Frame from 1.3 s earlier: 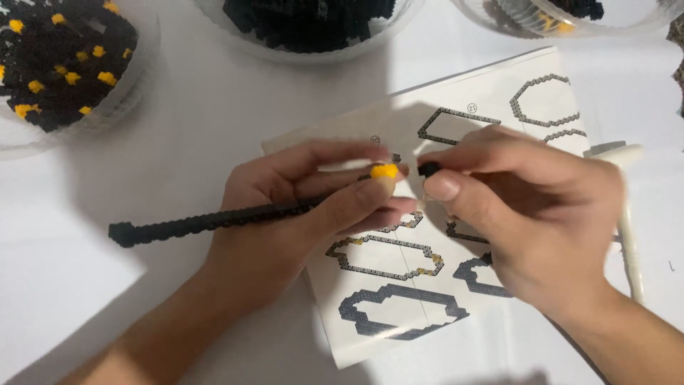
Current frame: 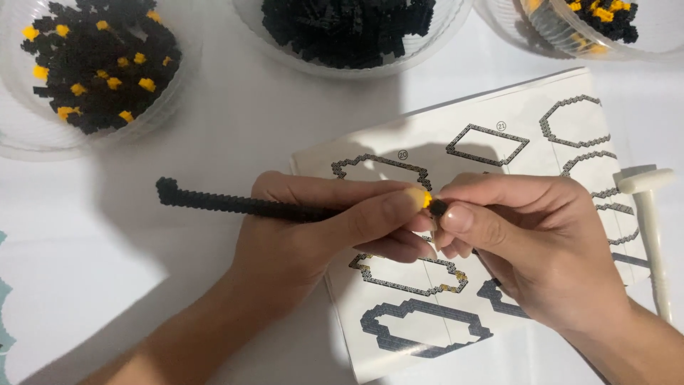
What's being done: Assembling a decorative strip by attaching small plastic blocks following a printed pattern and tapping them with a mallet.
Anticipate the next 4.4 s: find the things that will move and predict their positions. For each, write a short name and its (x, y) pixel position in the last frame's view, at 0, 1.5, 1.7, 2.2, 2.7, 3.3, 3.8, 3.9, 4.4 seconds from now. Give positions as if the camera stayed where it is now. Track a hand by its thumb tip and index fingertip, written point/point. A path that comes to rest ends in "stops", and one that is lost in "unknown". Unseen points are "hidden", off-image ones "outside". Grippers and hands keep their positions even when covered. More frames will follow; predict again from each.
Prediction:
long black block strip: (291, 212) (290, 216) (286, 221) (287, 221) (284, 223) (276, 223) (279, 211) (276, 214) (277, 230)
small black block: (437, 207) (434, 211) (430, 215) (433, 214) (427, 213) (423, 212) (420, 206) (423, 206) hidden
left hand: (408, 204)/(422, 193) (405, 205)/(419, 219) (403, 206)/(418, 218) (404, 211)/(419, 220) (405, 212)/(422, 227) (408, 206)/(429, 226) (407, 197)/(421, 214) stops
right hand: (455, 217)/(437, 201) (447, 221)/(429, 206) (446, 223)/(430, 203) (447, 223)/(432, 206) (439, 223)/(430, 213) (438, 226)/(425, 208) (436, 220)/(421, 211) (435, 219)/(420, 214) (429, 224)/(414, 220)

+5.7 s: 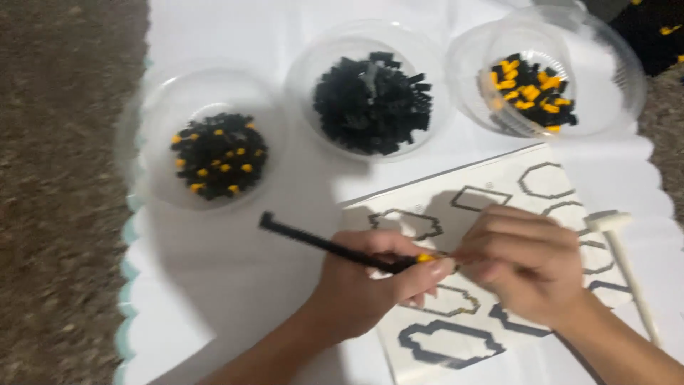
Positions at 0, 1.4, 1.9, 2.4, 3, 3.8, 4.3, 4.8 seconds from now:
long black block strip: (347, 252) (355, 265) (356, 263) (350, 265) (335, 249) (336, 238) (338, 251) (357, 251)
small black block: hidden hidden hidden hidden (431, 283) (424, 243) (429, 244) (435, 249)
left hand: (446, 266)/(439, 270) (434, 271)/(405, 288) (444, 271)/(401, 291) (450, 268)/(441, 278) (392, 224)/(420, 282) (359, 201)/(417, 240) (411, 233)/(425, 245) (413, 240)/(434, 246)
right hand: (474, 268)/(459, 263) (225, 95)/(216, 113) (225, 96)/(219, 114) (225, 122)/(254, 108) (461, 248)/(458, 244) (442, 268)/(441, 252) (443, 260)/(441, 241) (452, 249)/(446, 238)

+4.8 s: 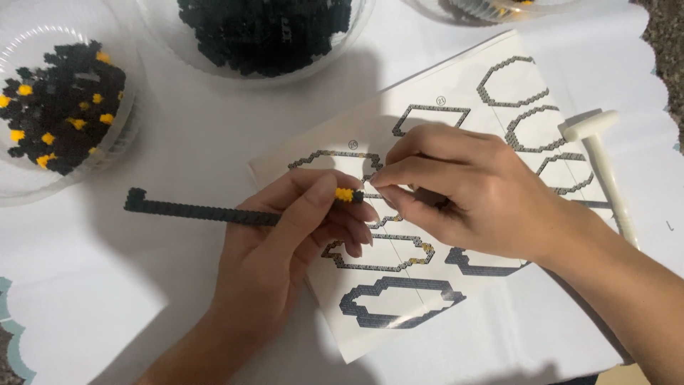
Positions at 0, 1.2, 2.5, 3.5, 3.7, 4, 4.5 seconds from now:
long black block strip: (246, 217) (257, 221) (248, 213) (238, 204) (228, 210) (234, 211) (233, 213)
small black block: (357, 197) (381, 190) (368, 192) (343, 170) (336, 178) (339, 171) (340, 173)
small yellow block: hidden (382, 175) (383, 186) (367, 166) (366, 161) (368, 165) (365, 169)
left hand: (323, 190)/(357, 193) (361, 202)/(374, 189) (349, 199)/(365, 194) (311, 183)/(351, 169) (305, 187)/(345, 194) (306, 185)/(349, 174) (307, 183)/(347, 158)
right hand: (383, 192)/(376, 178) (388, 179)/(377, 164) (383, 191)/(393, 181) (386, 170)/(366, 171) (382, 164)/(363, 167) (385, 165)/(364, 170) (382, 172)/(367, 182)

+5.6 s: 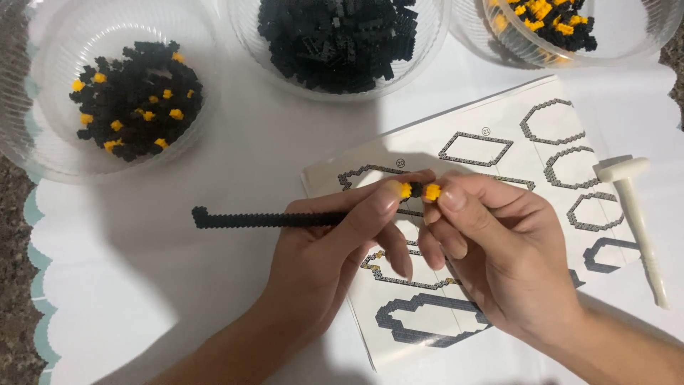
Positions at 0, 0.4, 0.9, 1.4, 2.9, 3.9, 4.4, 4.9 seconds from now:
long black block strip: (310, 219) (310, 223) (309, 225) (306, 226) (319, 267) (315, 234) (326, 231) (331, 221)
small black block: (416, 189) (416, 190) (417, 190) (415, 186) (424, 195) (422, 195) (432, 198) (439, 199)
small yellow block: (432, 192) (429, 190) (429, 191) (424, 187) (435, 194) (435, 199) (446, 203) (453, 203)
left hand: (390, 199)/(423, 188) (390, 200)/(423, 186) (392, 202)/(421, 184) (398, 194)/(429, 178) (418, 221)/(429, 181) (418, 221)/(426, 184) (423, 224)/(427, 205) (420, 225)/(418, 203)
right hand: (447, 195)/(426, 209) (447, 192)/(428, 208) (446, 194)/(429, 206) (440, 195)/(421, 198) (446, 198)/(422, 192) (452, 203)/(443, 197) (446, 218)/(432, 180) (445, 219)/(433, 189)

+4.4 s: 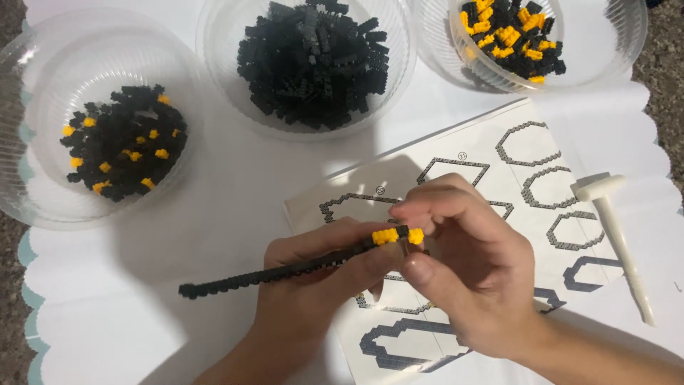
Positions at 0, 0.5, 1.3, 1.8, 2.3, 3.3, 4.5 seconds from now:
long black block strip: (301, 267) (305, 258) (316, 263) (311, 266) (307, 265) (274, 242) (439, 268)
small black block: (403, 231) (408, 233) (420, 236) (415, 234) (408, 228) hidden (484, 240)
small yellow block: (416, 235) (421, 237) (433, 237) (429, 239) (420, 230) (394, 236) (492, 240)
left hand: (394, 258)/(399, 237) (393, 257)/(392, 234) (405, 268)/(409, 241) (399, 265)/(398, 248) (397, 257)/(395, 250) (381, 240)/(375, 248) (459, 358)/(441, 250)
right hand: (413, 253)/(401, 215) (411, 255)/(399, 226) (416, 258)/(410, 232) (417, 271)/(415, 214) (436, 228)/(426, 224) (402, 244)/(394, 238) (575, 251)/(591, 224)

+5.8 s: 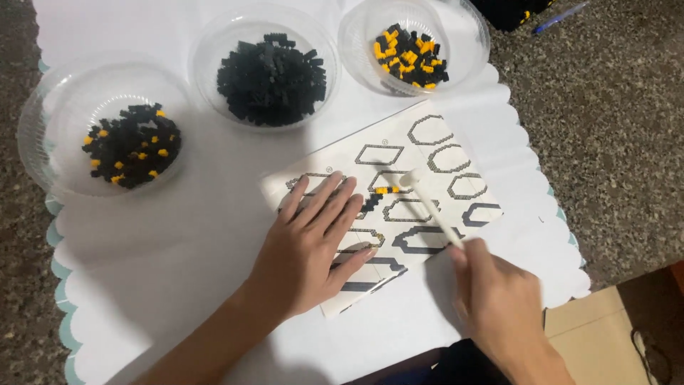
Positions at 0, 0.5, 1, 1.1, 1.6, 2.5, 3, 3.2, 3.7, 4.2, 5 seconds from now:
long black block strip: (362, 210) (363, 214) (362, 214) (359, 216) (362, 207) (340, 200) (337, 204) (333, 209) (326, 209) (289, 211) (292, 235)
small black block: (389, 190) (386, 197) (384, 198) (384, 198) (379, 190) (369, 172) hidden hidden hidden (351, 194) (360, 222)
small yellow block: (395, 189) (392, 196) (392, 196) (389, 197) (391, 191) (374, 171) (384, 169) (383, 173) (391, 169) (358, 194) (366, 224)
white plastic mallet: (435, 212) (451, 220) (418, 221) (444, 226) (419, 216) hidden hidden (398, 149) (398, 149) (398, 149) hidden
left hand: (372, 249)/(359, 200) (372, 250)/(359, 202) (373, 250)/(358, 204) (374, 250)/(359, 204) (371, 248)/(360, 203) (336, 204)/(332, 205) (330, 194)/(319, 185) (333, 204)/(323, 188) (373, 262)/(350, 220) (316, 193)/(345, 183) (356, 230)/(361, 218)
right hand: (460, 258)/(467, 266) (457, 263)/(467, 267) (450, 265)/(456, 277) (456, 269)/(462, 284) (453, 267)/(457, 277) (361, 142)/(352, 149) (354, 174)/(360, 188) (349, 177)/(358, 189) (352, 178)/(367, 165) (345, 237)/(353, 178) (291, 91)/(299, 82)

